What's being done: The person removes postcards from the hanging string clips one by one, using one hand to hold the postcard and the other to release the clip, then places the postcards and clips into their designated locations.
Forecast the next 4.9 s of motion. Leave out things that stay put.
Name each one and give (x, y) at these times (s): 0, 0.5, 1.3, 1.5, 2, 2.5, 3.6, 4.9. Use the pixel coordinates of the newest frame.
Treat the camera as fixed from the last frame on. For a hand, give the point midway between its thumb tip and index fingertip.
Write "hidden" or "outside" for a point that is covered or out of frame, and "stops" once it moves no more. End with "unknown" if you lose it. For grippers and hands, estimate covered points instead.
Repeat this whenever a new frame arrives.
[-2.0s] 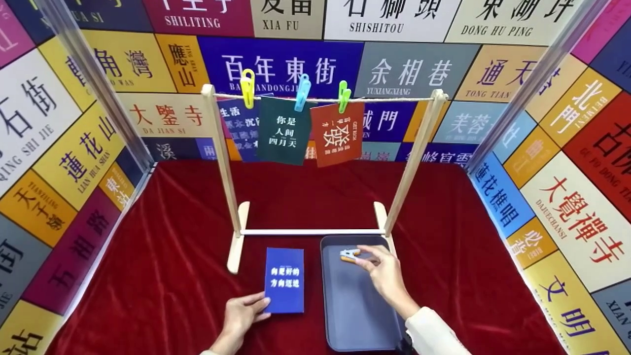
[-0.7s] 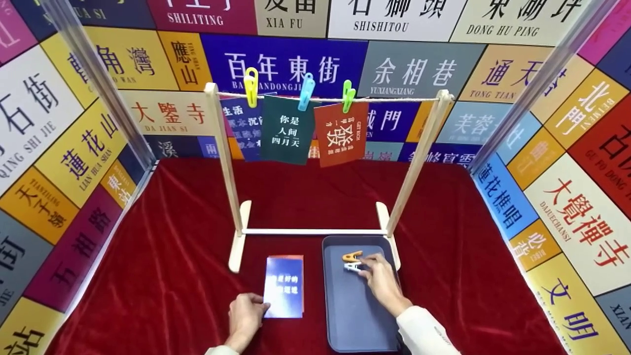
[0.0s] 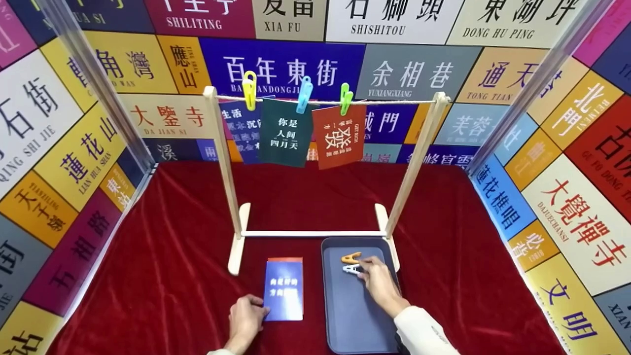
left hand: (274, 301) (274, 302) (275, 289) (280, 286) (288, 279) (291, 263) (311, 228) (315, 187)
right hand: (365, 262) (366, 263) (370, 264) (370, 267) (369, 265) (368, 252) (356, 220) (356, 175)

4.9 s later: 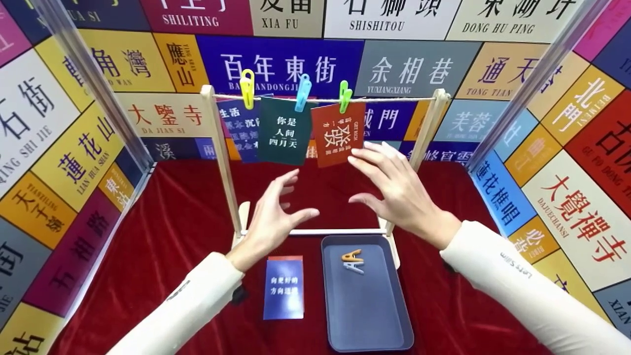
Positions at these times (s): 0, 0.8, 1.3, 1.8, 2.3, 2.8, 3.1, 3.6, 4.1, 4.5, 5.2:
red GET RICH postcard: (337, 134) (337, 134) (337, 134) (337, 135) (337, 134) (339, 136) (340, 137) (339, 139) (341, 141) (340, 145) (329, 160)
green clothespin: (344, 96) (344, 96) (344, 96) (344, 96) (344, 96) (344, 97) (346, 98) (346, 101) (351, 92) (352, 87) (360, 103)
left hand: (315, 185) (321, 162) (322, 151) (324, 149) (330, 146) (331, 153) (330, 153) (327, 154) (328, 156) (326, 160) (316, 174)
right hand: (355, 174) (353, 124) (357, 97) (353, 83) (344, 78) (342, 84) (346, 86) (347, 88) (351, 78) (353, 72) (363, 91)

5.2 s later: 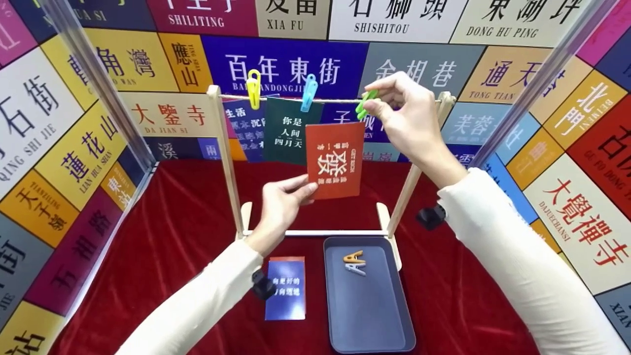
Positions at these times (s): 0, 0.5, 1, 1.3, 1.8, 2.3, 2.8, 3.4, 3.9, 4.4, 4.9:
red GET RICH postcard: (333, 161) (335, 174) (322, 186) (319, 191) (317, 202) (313, 215) (305, 230) (306, 249) (306, 260) (298, 272) (293, 282)
green clothespin: (366, 105) (367, 116) (371, 133) (371, 145) (368, 162) (365, 180) (363, 203) (362, 224) (360, 239) (355, 254) (353, 266)
left hand: (320, 175) (319, 189) (308, 201) (305, 208) (303, 217) (300, 230) (294, 245) (296, 263) (297, 273) (291, 285) (285, 292)
right hand: (370, 93) (372, 109) (381, 131) (382, 141) (380, 160) (376, 175) (374, 198) (373, 217) (370, 233) (365, 247) (364, 260)

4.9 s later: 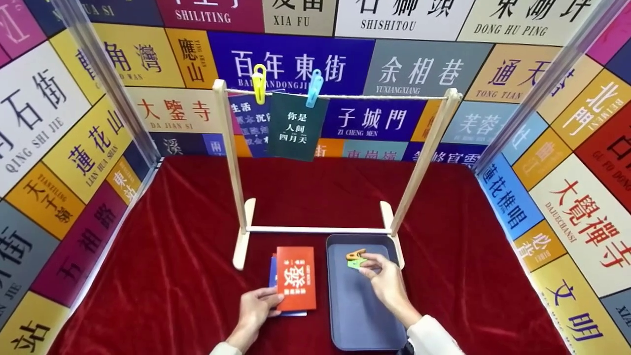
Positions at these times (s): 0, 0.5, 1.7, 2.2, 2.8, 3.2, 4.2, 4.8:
green clothespin: (356, 263) (358, 273) stops
left hand: (288, 288) (285, 294) (283, 295) (283, 295) (283, 295) (280, 284) (273, 236) (278, 214)
right hand: (367, 257) (368, 267) (369, 274) (368, 274) (373, 271) (375, 266) (366, 236) (363, 201)

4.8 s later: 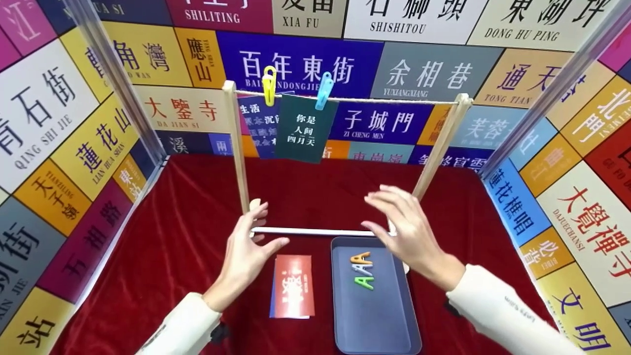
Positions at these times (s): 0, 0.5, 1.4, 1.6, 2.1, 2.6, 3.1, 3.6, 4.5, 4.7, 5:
dark green postcard: (305, 129) (305, 129) (305, 129) (305, 129) (305, 129) (303, 127) (305, 130) (307, 129) (305, 138) (302, 139) (300, 143)
light blue clothespin: (323, 91) (323, 91) (323, 91) (323, 91) (323, 91) (324, 89) (324, 93) (323, 92) (328, 84) (330, 82) (339, 92)
left hand: (284, 216) (286, 192) (285, 159) (286, 152) (288, 139) (290, 135) (291, 138) (293, 141) (291, 149) (289, 152) (286, 156)
right hand: (371, 205) (364, 169) (348, 115) (346, 104) (335, 87) (329, 79) (325, 79) (327, 78) (334, 72) (338, 72) (349, 80)

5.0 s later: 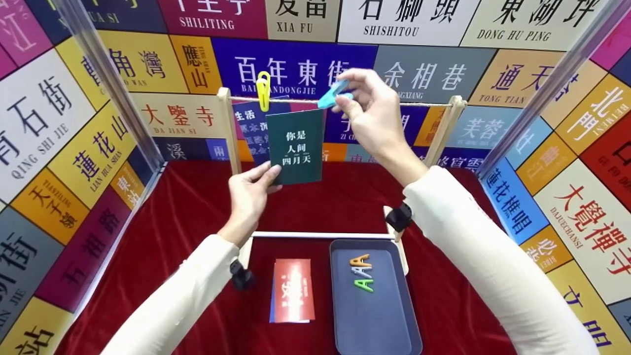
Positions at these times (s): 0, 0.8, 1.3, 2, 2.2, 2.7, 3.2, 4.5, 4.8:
dark green postcard: (296, 147) (294, 172) (302, 195) (303, 222) (306, 228) (305, 252) (302, 267) (296, 287) (294, 289)
light blue clothespin: (333, 96) (352, 138) (351, 173) (360, 206) (363, 216) (361, 243) (359, 264) (360, 294) (361, 295)
left hand: (283, 161) (283, 184) (288, 207) (290, 232) (294, 239) (294, 260) (294, 273) (290, 293) (288, 293)
right hand: (342, 84) (364, 132) (365, 167) (373, 201) (376, 211) (373, 236) (373, 260) (371, 294) (372, 296)

